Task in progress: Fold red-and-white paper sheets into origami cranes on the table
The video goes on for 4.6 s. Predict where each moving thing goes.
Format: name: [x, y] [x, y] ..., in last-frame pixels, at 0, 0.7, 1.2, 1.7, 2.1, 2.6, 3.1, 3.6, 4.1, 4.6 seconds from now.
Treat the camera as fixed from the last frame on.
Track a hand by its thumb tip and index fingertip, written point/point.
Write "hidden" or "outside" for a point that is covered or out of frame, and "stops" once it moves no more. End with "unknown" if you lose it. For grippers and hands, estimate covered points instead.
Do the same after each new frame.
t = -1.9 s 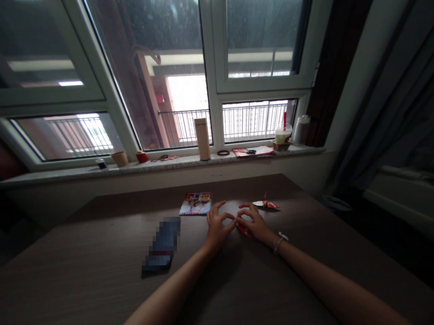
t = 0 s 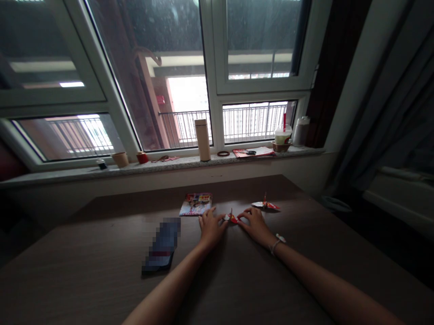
left hand: [225, 220]/[226, 215] [227, 221]/[226, 222] [231, 223]/[229, 225] [232, 223]/[229, 225] [231, 222]/[230, 224] [231, 224]/[228, 223] [230, 221]/[228, 223] [230, 221]/[229, 224] [230, 220]/[228, 222] [231, 222]/[231, 215]
right hand: [238, 221]/[237, 219] [238, 222]/[238, 222] [237, 224]/[239, 227] [236, 227]/[239, 228] [236, 225]/[240, 228] [237, 227]/[242, 227] stops

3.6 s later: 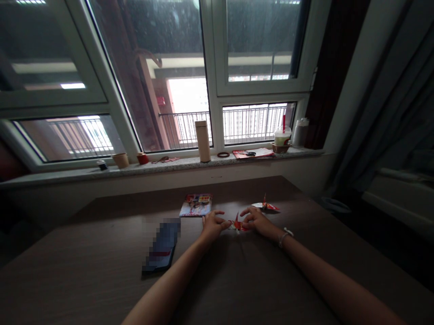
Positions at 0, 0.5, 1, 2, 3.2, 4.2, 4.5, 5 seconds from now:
red-and-white paper crane: [238, 225] [238, 225] [239, 223] [237, 222] [260, 209] [266, 205] stops
left hand: [230, 222]/[229, 225] [230, 221]/[228, 223] [231, 223]/[231, 216] [230, 227]/[231, 218] [234, 228]/[234, 221] [240, 236]/[242, 225] [240, 236]/[242, 225] [238, 234]/[238, 224]
right hand: [241, 225]/[244, 226] [241, 224]/[243, 223] [241, 225]/[245, 226] [241, 228]/[242, 222] [260, 215]/[258, 212] [264, 210]/[263, 211] [265, 210]/[264, 210] [251, 221]/[244, 216]

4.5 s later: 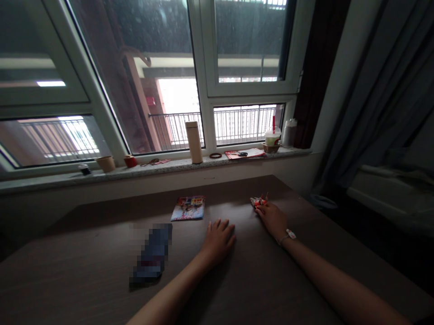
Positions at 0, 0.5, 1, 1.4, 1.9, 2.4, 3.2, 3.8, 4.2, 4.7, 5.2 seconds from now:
printed red-and-white paper sheet: [189, 209] [189, 209] [189, 209] [189, 209] [189, 210] [192, 209] [220, 214] [226, 220] [227, 222] stops
left hand: [233, 238]/[235, 226] [232, 235]/[231, 225] [222, 229]/[221, 222] [205, 221]/[202, 214] [204, 222]/[203, 219] [202, 219]/[203, 219] [222, 225]/[225, 226] [226, 229]/[228, 230] [227, 231]/[230, 221] [226, 231]/[222, 219] [225, 232]/[226, 220]
right hand: [257, 210]/[257, 210] [244, 222]/[237, 217] [237, 224]/[233, 222] [216, 220]/[210, 216] [212, 218]/[203, 217] [213, 217]/[205, 216] [232, 222]/[228, 221] [235, 226]/[232, 226] [234, 226]/[228, 221] [234, 228]/[233, 216] [234, 229]/[227, 220]

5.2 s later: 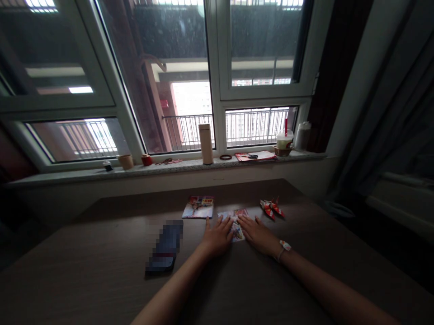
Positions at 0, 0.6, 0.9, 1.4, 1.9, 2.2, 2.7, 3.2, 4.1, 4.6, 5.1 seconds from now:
left hand: [234, 232]/[235, 220] [234, 231]/[229, 217] [234, 236]/[232, 226] [233, 246]/[231, 227] [229, 231]/[230, 230] [227, 225]/[229, 218] [225, 229]/[229, 220] [227, 230]/[230, 225] stops
right hand: [243, 230]/[236, 220] [243, 231]/[245, 217] [243, 233]/[238, 226] [245, 241]/[241, 230] [244, 236]/[243, 232] [247, 224]/[248, 224] [246, 221]/[241, 219] [245, 225]/[242, 225] [244, 224]/[241, 222] [246, 224]/[246, 224] [245, 223]/[245, 223]

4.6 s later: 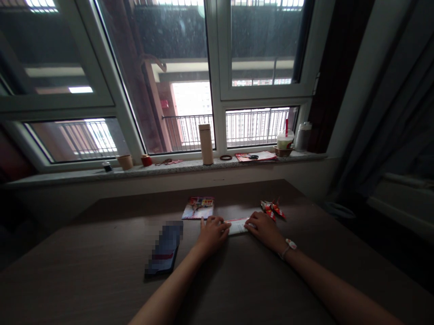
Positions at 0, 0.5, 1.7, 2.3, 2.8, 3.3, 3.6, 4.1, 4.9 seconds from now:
left hand: [228, 230]/[231, 225] [228, 230]/[231, 225] [234, 238]/[235, 230] [233, 237]/[235, 233] [231, 235]/[231, 227] [231, 232]/[231, 224] [232, 232]/[231, 221] stops

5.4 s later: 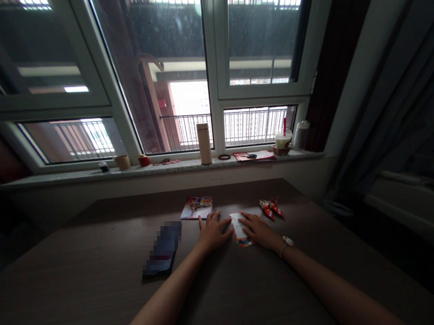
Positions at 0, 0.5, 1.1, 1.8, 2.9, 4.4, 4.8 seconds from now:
right hand: [244, 229]/[238, 220] [243, 229]/[238, 220] [243, 229]/[237, 220] [245, 223]/[241, 223] [255, 245]/[242, 221] [246, 228]/[245, 227] [244, 221]/[242, 220]

